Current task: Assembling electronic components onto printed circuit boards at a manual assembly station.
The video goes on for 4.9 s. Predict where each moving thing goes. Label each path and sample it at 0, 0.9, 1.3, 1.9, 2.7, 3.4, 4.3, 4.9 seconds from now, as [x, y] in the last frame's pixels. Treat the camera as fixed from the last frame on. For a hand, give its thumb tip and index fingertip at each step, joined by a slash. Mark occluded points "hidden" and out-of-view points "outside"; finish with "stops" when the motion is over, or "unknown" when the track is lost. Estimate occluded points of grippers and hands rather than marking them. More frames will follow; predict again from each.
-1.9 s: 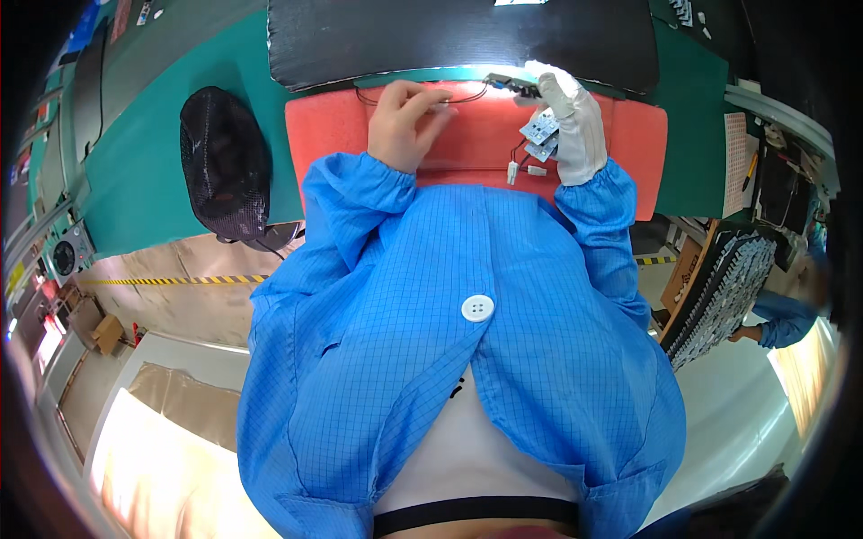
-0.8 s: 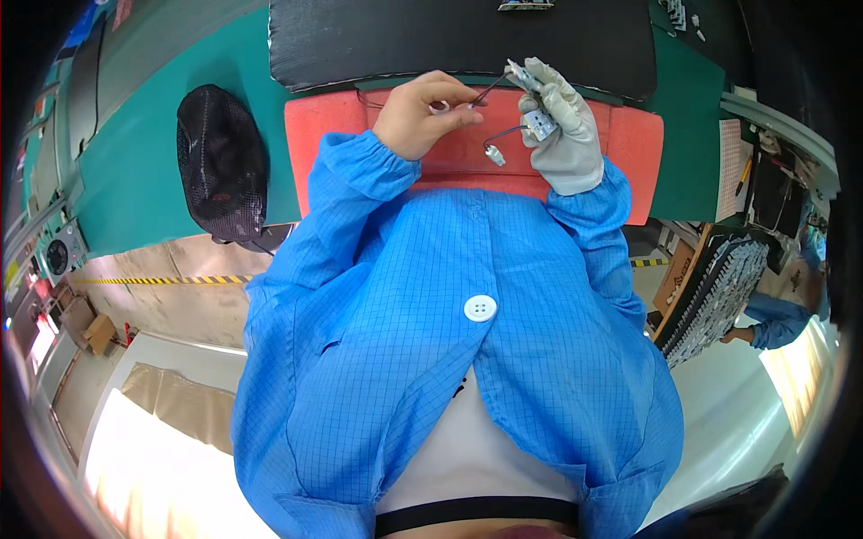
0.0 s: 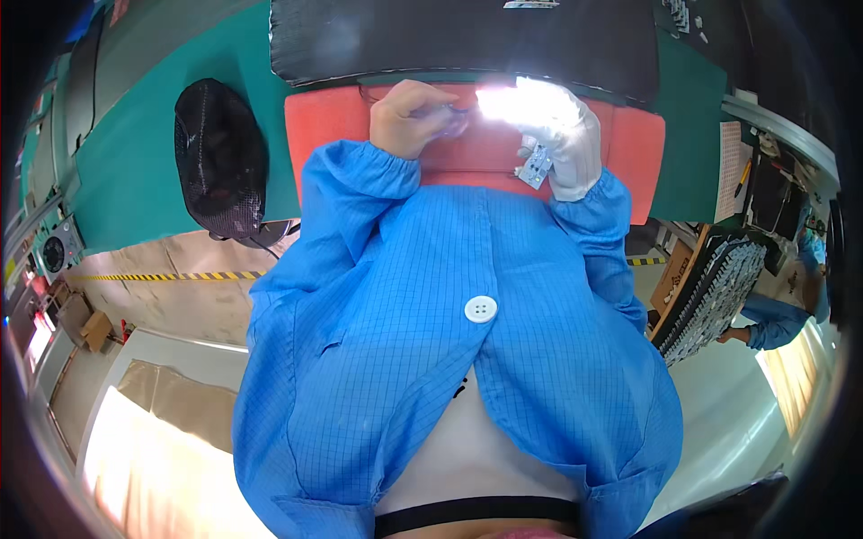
LED circuit board with wire and white plug: [535, 166] [546, 152] [541, 136] [529, 76] [498, 109] [497, 94] [485, 91] hidden
left hand: [438, 113]/[445, 99] [444, 114]/[444, 95] [476, 113]/[481, 102] [470, 110]/[466, 94] [444, 107]/[445, 97] [441, 109]/[444, 100] [457, 113]/[459, 98] [271, 34]/[247, 19]
right hand: [530, 107]/[517, 90] [548, 81]/[528, 82] [536, 100]/[538, 69] [550, 105]/[558, 71] [514, 132]/[523, 81] [528, 79]/[519, 84] [556, 76]/[535, 68] [653, 8]/[681, 9]

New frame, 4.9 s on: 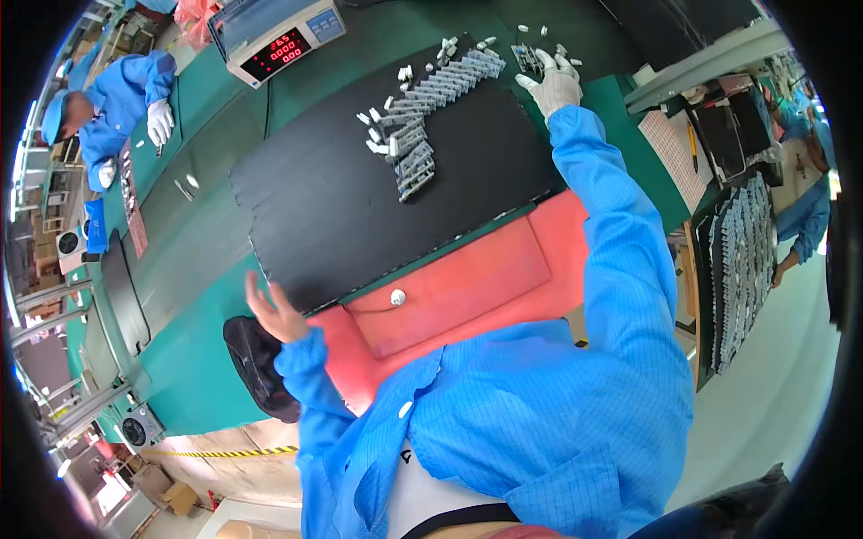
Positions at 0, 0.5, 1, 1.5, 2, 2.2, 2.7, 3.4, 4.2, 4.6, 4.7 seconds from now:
LED circuit board with wire and white plug: hidden hidden hidden [408, 247] [408, 272] [429, 256] [428, 285] [434, 274] [259, 263] hidden hidden
LED circuit board with wire and white plug: hidden hidden hidden hidden [400, 260] [400, 260] [400, 260] [400, 260] [404, 253] [408, 287] [417, 272]
small bunch of LED circuit boards: [529, 59] [519, 53] [516, 61] [414, 231] [421, 227] stops
left hand: [267, 285]/[247, 275] [338, 308]/[314, 298] [342, 303]/[318, 293] [335, 298]/[315, 291] [368, 264]/[363, 249] [385, 269]/[382, 260] [405, 299]/[396, 295] [405, 300]/[403, 293] [280, 269]/[268, 262] [388, 277]/[389, 265] [396, 281]/[394, 271]
right hand: [521, 77]/[541, 53] [515, 52]/[532, 41] [507, 76]/[521, 48] [422, 246]/[405, 227] [425, 262]/[422, 260] [443, 257]/[431, 251] [456, 280]/[443, 272] [446, 257]/[447, 253] [424, 239]/[422, 230] [430, 276]/[424, 270] [439, 258]/[426, 249]

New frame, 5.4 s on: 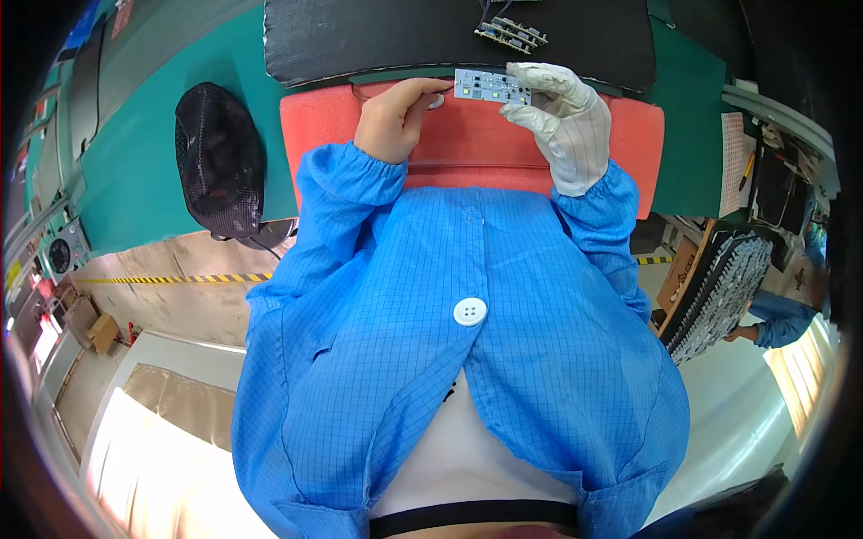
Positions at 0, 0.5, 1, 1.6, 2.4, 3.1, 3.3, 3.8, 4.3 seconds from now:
LED circuit board with wire and white plug: [491, 88] [485, 99] [490, 87] [517, 104] [536, 113] [533, 98] [531, 99] [527, 103] [516, 116]
dark sunglasses: hidden hidden hidden hidden hidden [428, 217] [195, 134] [177, 148] [175, 154]
left hand: [426, 97]/[440, 83] [429, 105]/[440, 88] [432, 105]/[439, 93] [445, 107]/[448, 92] outside [343, 312]/[329, 300] [210, 188]/[179, 187] [196, 162]/[186, 158] [432, 115]/[435, 88]
right hand: [507, 112]/[516, 72] [507, 84]/[498, 89] [520, 97]/[514, 83] [530, 138]/[555, 95] [543, 142]/[574, 100] [536, 135]/[567, 92] [536, 133]/[563, 90] [531, 139]/[560, 94] [527, 152]/[552, 102]

